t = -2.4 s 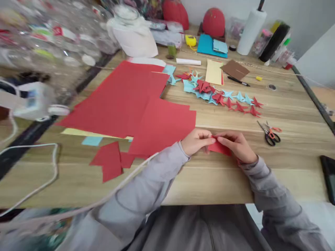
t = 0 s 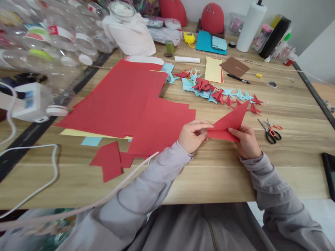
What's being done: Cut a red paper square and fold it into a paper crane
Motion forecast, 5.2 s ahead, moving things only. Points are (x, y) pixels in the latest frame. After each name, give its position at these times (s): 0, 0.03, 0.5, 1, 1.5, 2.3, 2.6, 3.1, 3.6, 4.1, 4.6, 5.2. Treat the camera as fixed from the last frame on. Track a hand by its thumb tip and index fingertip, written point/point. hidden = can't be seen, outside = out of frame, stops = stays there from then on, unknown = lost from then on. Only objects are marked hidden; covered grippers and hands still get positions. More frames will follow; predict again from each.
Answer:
folded red paper piece: (229, 125) (229, 126) (229, 120) (227, 122) (222, 124) (222, 126) (222, 124) (222, 122) (218, 128) stops
left hand: (211, 132)/(214, 128) (211, 132)/(214, 129) (213, 128)/(209, 131) (214, 125)/(203, 126) (218, 134)/(211, 128) (217, 132)/(212, 135) (218, 130)/(212, 137) (208, 121)/(204, 133) (216, 140)/(216, 141) (213, 137)/(216, 137) (206, 132)/(209, 133) (213, 136)/(216, 135)
right hand: (227, 128)/(226, 126) (228, 129)/(226, 126) (238, 122)/(226, 128) (224, 129)/(223, 132) (220, 132)/(219, 135) (229, 124)/(224, 132) (219, 134)/(220, 131) (225, 128)/(225, 128) (218, 135)/(220, 126) (218, 136)/(215, 136) (226, 132)/(220, 132) (221, 134)/(216, 135)

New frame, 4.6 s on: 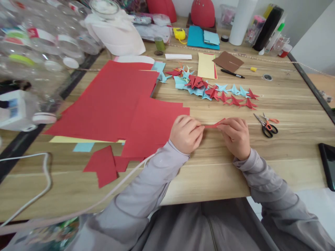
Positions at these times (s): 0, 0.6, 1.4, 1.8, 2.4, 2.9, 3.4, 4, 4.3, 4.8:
folded red paper piece: (215, 125) (214, 125) (211, 125) (214, 124) (220, 114) (210, 129) (209, 135) (208, 136) (209, 129) (210, 130)
left hand: (201, 130)/(204, 131) (208, 134)/(212, 132) (207, 135)/(209, 135) (201, 130)/(205, 130) (191, 122)/(193, 121) (202, 121)/(196, 112) (203, 120)/(201, 129) (200, 116)/(200, 130) (208, 125)/(197, 118) (216, 133)/(212, 129)
right hand: (221, 129)/(215, 129) (216, 131)/(211, 132) (214, 133)/(211, 132) (222, 126)/(219, 128) (232, 120)/(229, 121) (222, 127)/(222, 128) (216, 130)/(218, 132) (215, 129)/(217, 133) (218, 125)/(220, 127) (223, 125)/(222, 129)

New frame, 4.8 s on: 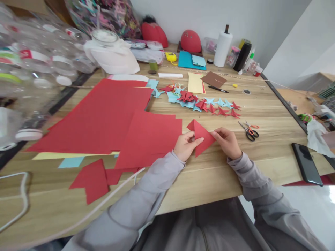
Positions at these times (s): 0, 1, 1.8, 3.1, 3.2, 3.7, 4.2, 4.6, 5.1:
folded red paper piece: (201, 137) (196, 136) (197, 136) (189, 133) (189, 134) (192, 134) (191, 133) (190, 133) (190, 138)
orange-handled scissors: (250, 126) (225, 120) (206, 131) (211, 135) (211, 136) (209, 137) (206, 137) (206, 140) (207, 145)
left hand: (206, 139)/(203, 136) (201, 134)/(198, 131) (203, 137)/(200, 137) (192, 129)/(191, 127) (192, 128)/(193, 127) (200, 133)/(196, 131) (200, 134)/(188, 123) (202, 134)/(193, 130) (202, 138)/(200, 142)
right hand: (212, 132)/(212, 135) (226, 128)/(231, 117) (205, 145)/(204, 128) (214, 140)/(209, 149) (217, 139)/(209, 153) (215, 135)/(206, 153) (212, 138)/(201, 142) (210, 142)/(202, 143) (212, 147)/(202, 150)

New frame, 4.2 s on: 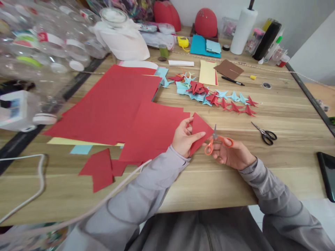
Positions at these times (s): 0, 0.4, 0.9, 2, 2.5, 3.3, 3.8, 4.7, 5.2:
orange-handled scissors: (217, 139) (216, 143) (216, 149) (217, 140) (217, 139) (218, 141) (217, 144) stops
left hand: (209, 133)/(196, 119) (211, 134)/(202, 127) (211, 138)/(209, 142) (209, 133)/(208, 141) (210, 133)/(209, 140) (210, 137)/(211, 139) stops
right hand: (222, 140)/(209, 142) (220, 144)/(210, 143) (221, 150)/(210, 151) (224, 130)/(208, 146) (225, 131)/(210, 145) (228, 136)/(216, 148) (228, 142)/(215, 150) (230, 144)/(214, 152) (228, 144)/(214, 154)

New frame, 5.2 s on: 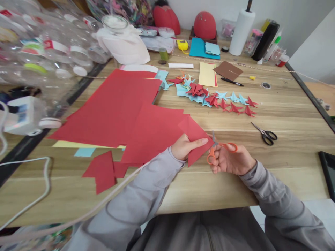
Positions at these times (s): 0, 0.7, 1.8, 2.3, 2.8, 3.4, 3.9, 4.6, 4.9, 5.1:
folded red paper piece: (196, 138) (196, 139) (199, 141) (198, 141) (197, 134) (201, 139) (203, 145) stops
orange-handled scissors: (217, 146) (219, 147) (218, 145) (230, 133) (223, 144) (222, 144) (223, 145) (221, 143) stops
left hand: (210, 140)/(211, 140) (209, 141)/(214, 142) (207, 133)/(209, 137) (209, 134)/(212, 140) (201, 124)/(202, 141) (207, 130)/(203, 150) (211, 136)/(212, 142) (209, 135)/(212, 137) stops
right hand: (227, 145)/(213, 155) (230, 146)/(216, 154) (227, 141)/(215, 152) (237, 135)/(225, 139) (234, 143)/(221, 149) (229, 141)/(221, 152) (229, 142)/(219, 148) (229, 138)/(218, 149) (228, 139)/(219, 146) (229, 140)/(217, 146)

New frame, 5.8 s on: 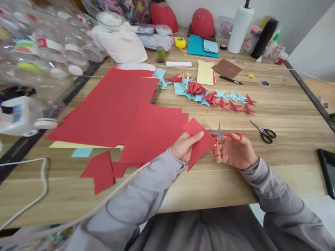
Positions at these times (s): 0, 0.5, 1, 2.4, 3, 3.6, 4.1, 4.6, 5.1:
folded red paper piece: (199, 141) (196, 136) (197, 136) (198, 143) (203, 147) stops
left hand: (206, 133)/(212, 134) (200, 127)/(207, 128) (201, 126)/(205, 143) (206, 135)/(209, 146) (209, 136)/(211, 143) (209, 139)/(211, 142) (210, 140)/(213, 142) (209, 139)/(214, 138) (208, 140)/(215, 139)
right hand: (230, 134)/(219, 143) (236, 136)/(221, 147) (230, 138)/(219, 149) (231, 140)/(219, 154) (227, 138)/(218, 149) (228, 136)/(223, 154) (226, 136)/(218, 149) (227, 138)/(218, 146) (229, 139)/(219, 144)

